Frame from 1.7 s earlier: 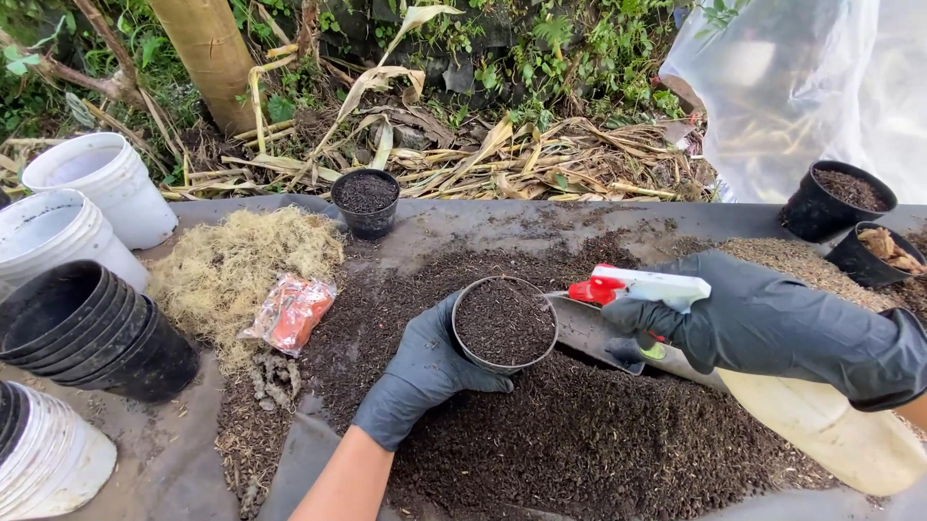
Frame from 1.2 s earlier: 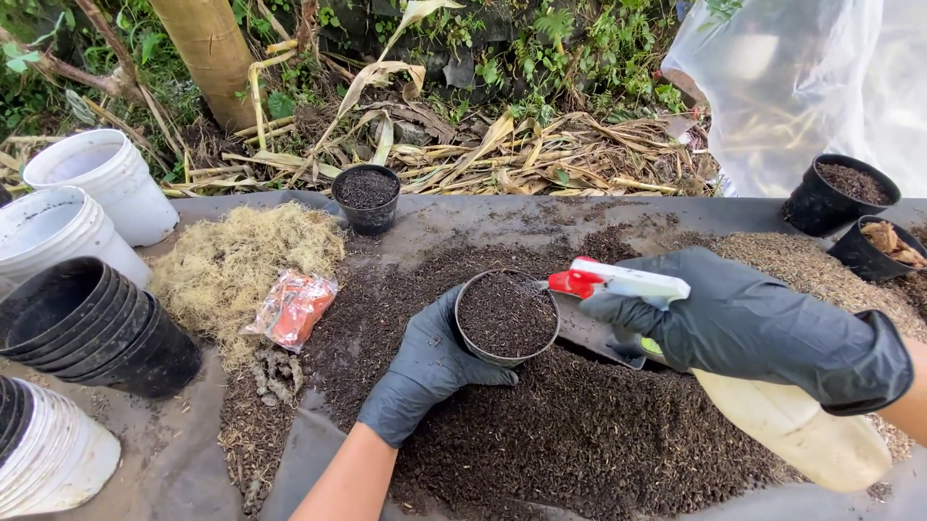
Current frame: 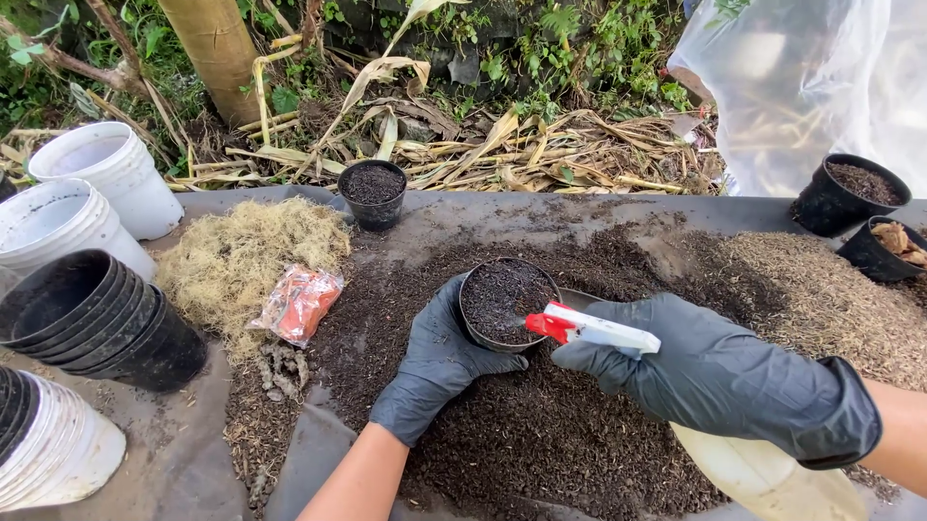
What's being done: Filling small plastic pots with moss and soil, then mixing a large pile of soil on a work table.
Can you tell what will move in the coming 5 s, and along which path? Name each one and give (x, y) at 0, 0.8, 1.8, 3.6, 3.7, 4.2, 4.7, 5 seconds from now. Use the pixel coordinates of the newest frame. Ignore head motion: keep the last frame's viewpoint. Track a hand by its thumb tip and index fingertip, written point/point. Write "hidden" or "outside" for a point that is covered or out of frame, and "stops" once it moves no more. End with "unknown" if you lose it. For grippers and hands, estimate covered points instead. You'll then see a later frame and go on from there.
white spray bottle with red trigger: (717, 431) (746, 415) (738, 411) (684, 389) (684, 397) (743, 427) (783, 321) (750, 182)
right hand: (566, 357)/(539, 316) (610, 337)/(590, 311) (616, 332)/(597, 310) (530, 313)/(592, 337) (534, 326)/(587, 347) (600, 346)/(637, 366) (702, 196)/(681, 202) (754, 88)/(755, 89)

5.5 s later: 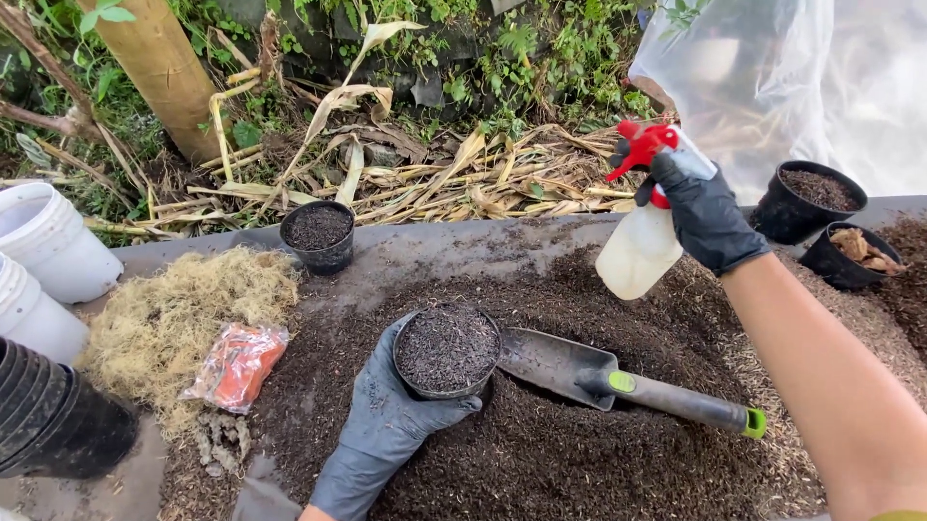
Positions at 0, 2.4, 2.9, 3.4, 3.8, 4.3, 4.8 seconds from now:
small black pot filled with soil: (446, 352) (400, 225) (394, 225) (402, 230) (402, 230) (391, 219) (385, 220)
left hand: (474, 401)/(424, 315) (420, 246)/(367, 235) (413, 241)/(363, 231) (375, 288)/(374, 284) (352, 287)/(354, 296) stops

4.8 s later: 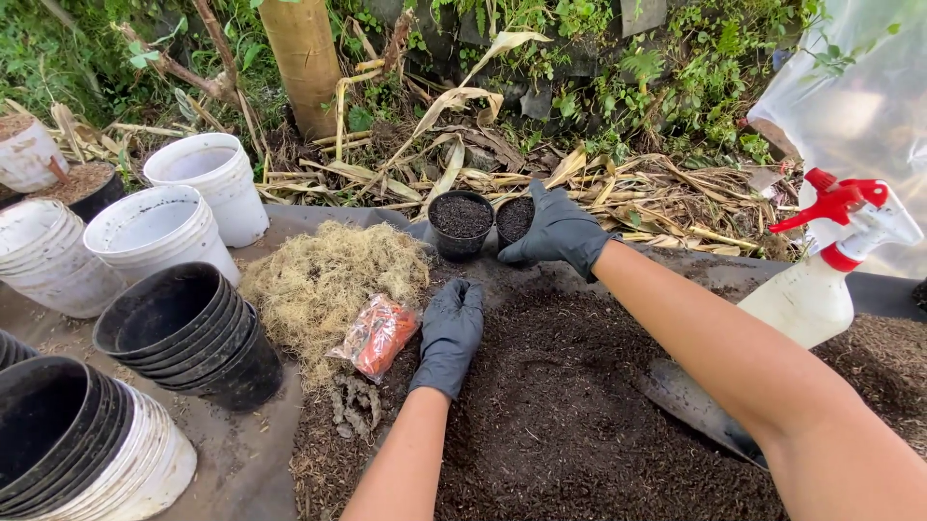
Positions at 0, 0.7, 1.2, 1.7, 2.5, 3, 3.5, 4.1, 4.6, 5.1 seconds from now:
small black pot filled with soil: (516, 226) (534, 233) stops
garden trowel with grey and green handle: (717, 420) (717, 420) (727, 394) (759, 374) (794, 337) (799, 395) outside (847, 444) (886, 449) outside
left hand: (470, 285)/(469, 290) (484, 296)/(478, 294) (565, 339)/(573, 318) (547, 351)/(553, 319) (546, 344)/(540, 310) (531, 350)/(531, 324) (511, 350)/(514, 322) (548, 348)/(559, 331) (617, 422)/(591, 331) outside/(576, 358)
right hand: (493, 255)/(534, 181) (782, 470)/(784, 400) (862, 471)/(853, 418) (849, 421)/(817, 378) (867, 366)/(845, 354) (901, 452)/(856, 398) outside outside/(866, 444) (899, 490)/(899, 434) outside/(824, 445)

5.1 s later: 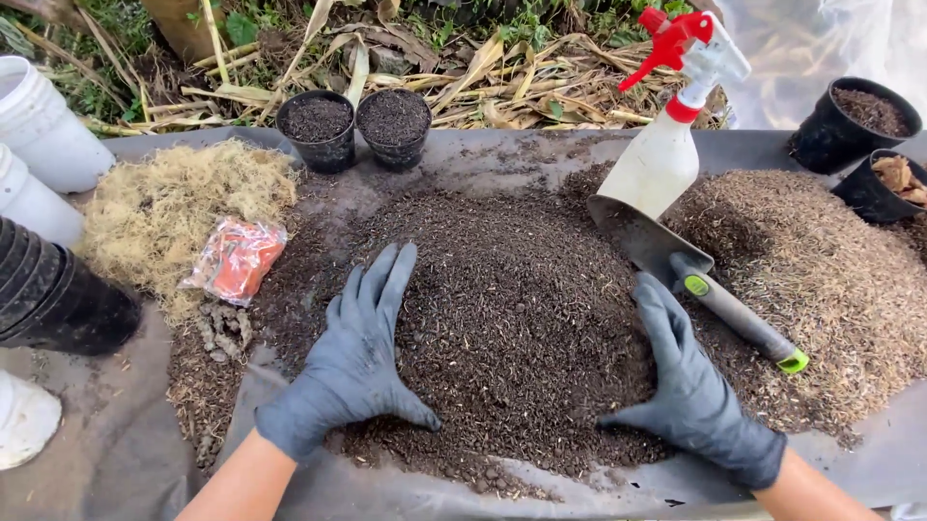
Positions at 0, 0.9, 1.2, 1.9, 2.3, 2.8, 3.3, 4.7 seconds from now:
left hand: (444, 436)/(412, 246) (470, 181)/(481, 131) (485, 292)/(440, 186) (426, 257)/(431, 204) (403, 436)/(315, 292) (462, 392)/(450, 249) (398, 285)/(393, 231) (331, 230)/(357, 208)
right hand: (595, 427)/(642, 288) (550, 213)/(535, 145) (473, 282)/(473, 178) (527, 235)/(509, 211) (582, 344)/(595, 242) (568, 414)/(589, 270) (621, 364)/(560, 287) (423, 347)/(383, 302)

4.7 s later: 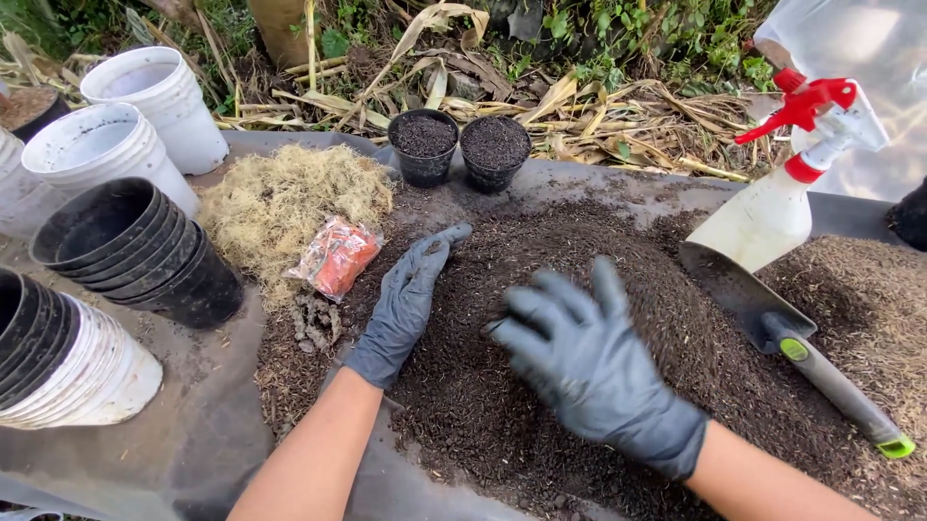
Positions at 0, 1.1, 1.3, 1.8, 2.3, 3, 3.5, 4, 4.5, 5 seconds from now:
left hand: (443, 246)/(465, 228) (497, 295)/(503, 251) (500, 301)/(505, 248) (563, 387)/(546, 246) (550, 274)/(572, 220) (489, 256)/(478, 238) (507, 260)/(499, 230) (533, 213)/(510, 213) (617, 238)/(606, 237) (532, 316)/(563, 272)
right hand: (514, 373)/(484, 322) outside/(583, 457) (631, 486)/(561, 433) (589, 354)/(612, 265) (602, 299)/(590, 246) (649, 302)/(651, 268) (608, 296)/(608, 237) (576, 352)/(569, 293) (580, 352)/(568, 297) (635, 348)/(588, 300)

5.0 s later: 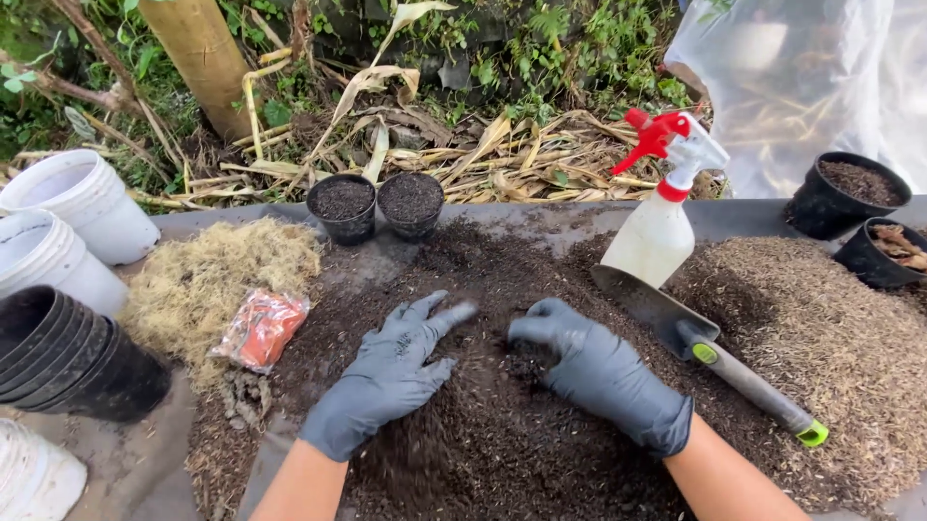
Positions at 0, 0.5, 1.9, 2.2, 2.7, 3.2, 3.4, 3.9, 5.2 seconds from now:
left hand: (447, 359)/(473, 311) (427, 316)/(436, 303) (453, 330)/(456, 300) (451, 331)/(454, 302) (469, 365)/(454, 298) (422, 322)/(416, 297) (411, 302)/(409, 282) (414, 308)/(396, 287) (432, 336)/(442, 309)
right hand: (552, 374)/(502, 335) (531, 324)/(521, 305) (530, 323)/(504, 279) (505, 287)/(504, 263) (476, 329)/(473, 277) (487, 280)/(487, 275) (472, 246)/(468, 234) (446, 259)/(424, 254) (579, 314)/(567, 283)

